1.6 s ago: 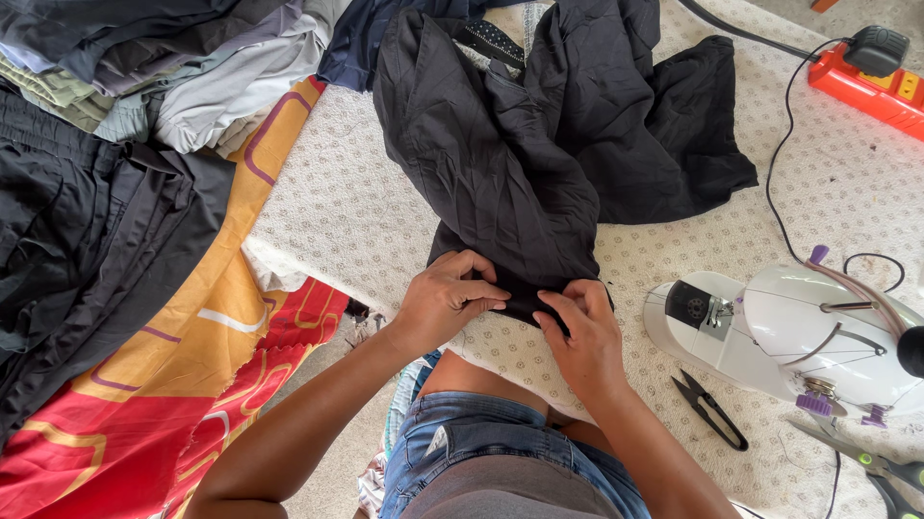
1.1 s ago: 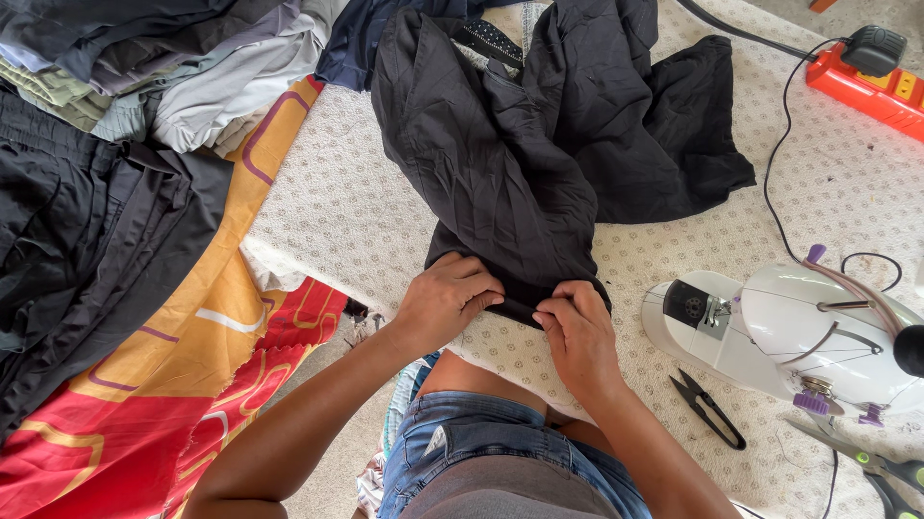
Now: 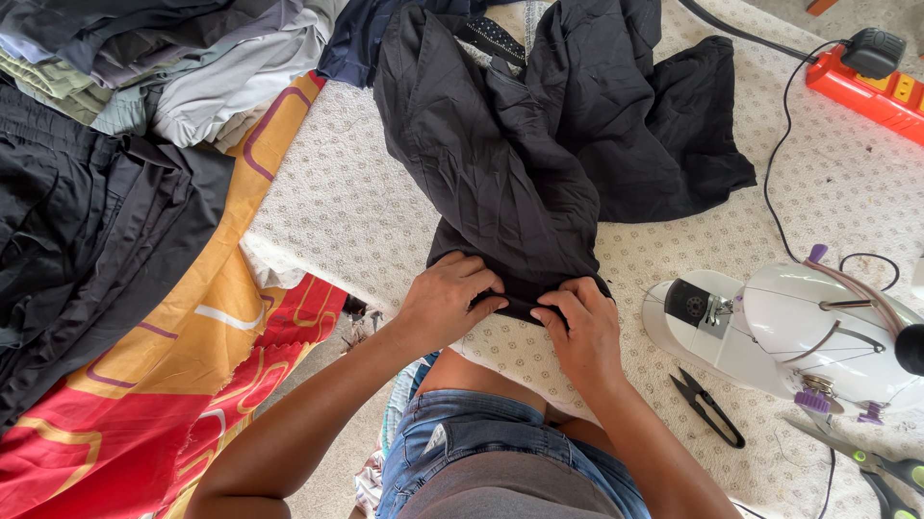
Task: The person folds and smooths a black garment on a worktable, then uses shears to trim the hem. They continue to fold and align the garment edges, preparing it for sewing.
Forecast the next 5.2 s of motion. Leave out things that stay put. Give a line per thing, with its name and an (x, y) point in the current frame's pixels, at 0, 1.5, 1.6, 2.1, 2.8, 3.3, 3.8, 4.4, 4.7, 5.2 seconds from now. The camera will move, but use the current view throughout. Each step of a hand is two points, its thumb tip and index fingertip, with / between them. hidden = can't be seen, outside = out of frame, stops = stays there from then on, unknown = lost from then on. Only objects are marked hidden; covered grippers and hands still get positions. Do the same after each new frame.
left hand: (505, 304)/(494, 293) (501, 295)/(488, 285) (500, 291)/(488, 283) (486, 295)/(498, 284) (534, 325)/(509, 296) (538, 332)/(508, 294) (537, 332)/(506, 293) (538, 333)/(506, 293) (536, 321)/(507, 296) (533, 324)/(504, 300)
right hand: (533, 310)/(543, 301) (534, 314)/(539, 309) (534, 315)/(538, 308) (536, 317)/(538, 309) (545, 322)/(541, 309) (543, 300)/(540, 295) (539, 302)/(539, 303) (538, 303)/(539, 302) (539, 302)/(538, 302) (570, 297)/(564, 286)

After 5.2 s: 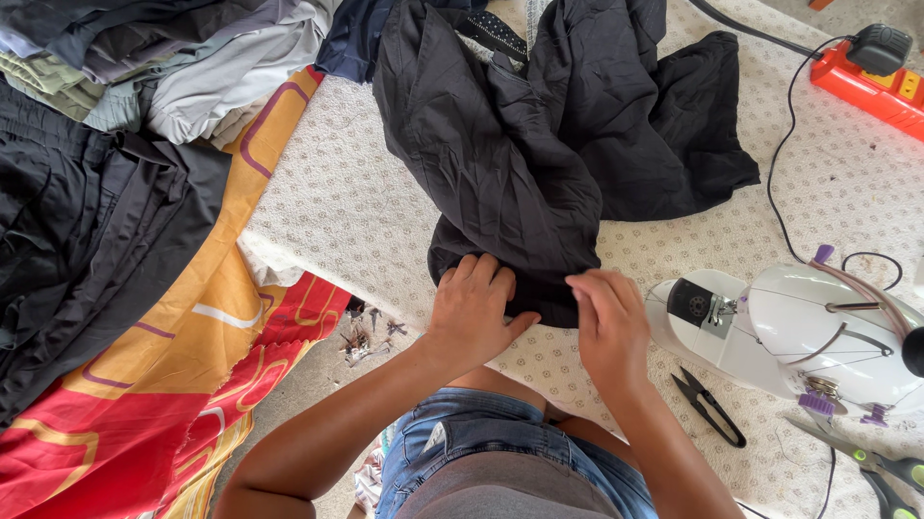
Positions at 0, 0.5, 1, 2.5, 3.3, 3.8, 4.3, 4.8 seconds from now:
left hand: (534, 323)/(505, 299) (523, 309)/(508, 292) (530, 314)/(516, 281) (540, 317)/(517, 279) (499, 296)/(491, 283) (484, 297)/(473, 279) (485, 305)/(505, 295) (475, 285)/(497, 261)
right hand: (571, 296)/(566, 285) (556, 336)/(542, 312) (546, 309)/(550, 294) (546, 298)/(553, 296) (550, 352)/(536, 317) (551, 354)/(540, 317) (544, 342)/(543, 319) (492, 345)/(502, 296)

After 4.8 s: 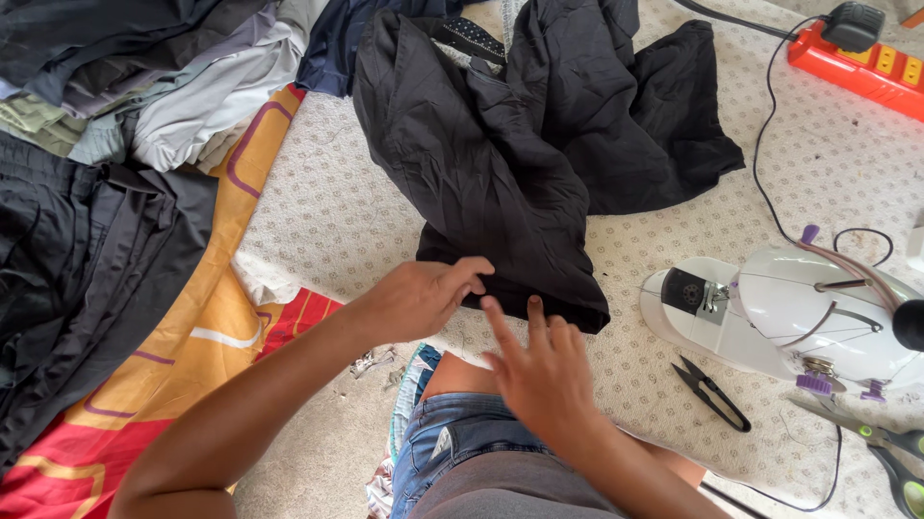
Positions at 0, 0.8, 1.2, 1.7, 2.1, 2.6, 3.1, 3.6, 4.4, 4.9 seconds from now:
black garment: (521, 140) (509, 136) (510, 138) (508, 140) (504, 144) (504, 143) (506, 146) (554, 182) stops
left hand: (466, 293)/(484, 268) (511, 302)/(518, 285) (512, 297)/(523, 281) (553, 289)/(601, 299) (523, 295)/(534, 300) (518, 289)/(531, 293) (567, 305)/(589, 276) (696, 307)/(690, 280) (680, 310)/(695, 316) (686, 311)/(690, 301)
right hand: (488, 351)/(493, 302) (440, 346)/(457, 291) (442, 340)/(460, 294) (458, 320)/(455, 293) (456, 307)/(456, 288) (454, 315)/(454, 284) (529, 364)/(520, 345) (710, 392)/(700, 380) (709, 376)/(696, 374) (705, 380)/(693, 375)

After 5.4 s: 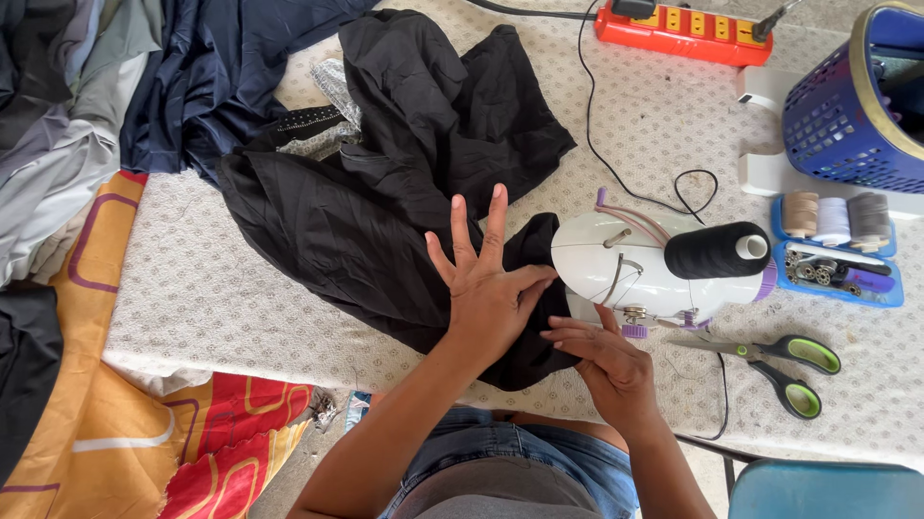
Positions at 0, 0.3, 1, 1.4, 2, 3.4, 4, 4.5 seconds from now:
left hand: (547, 282)/(548, 281) (545, 266)/(540, 269) (533, 285)/(541, 275) (552, 304)/(545, 276) (549, 308)/(542, 276) stops
right hand: (575, 354)/(561, 354) (571, 335)/(554, 333) (570, 335)/(553, 335) (570, 347)/(555, 345) (781, 283)/(777, 279) (798, 256)/(754, 256) (565, 343)/(549, 319) (572, 326)/(559, 320)

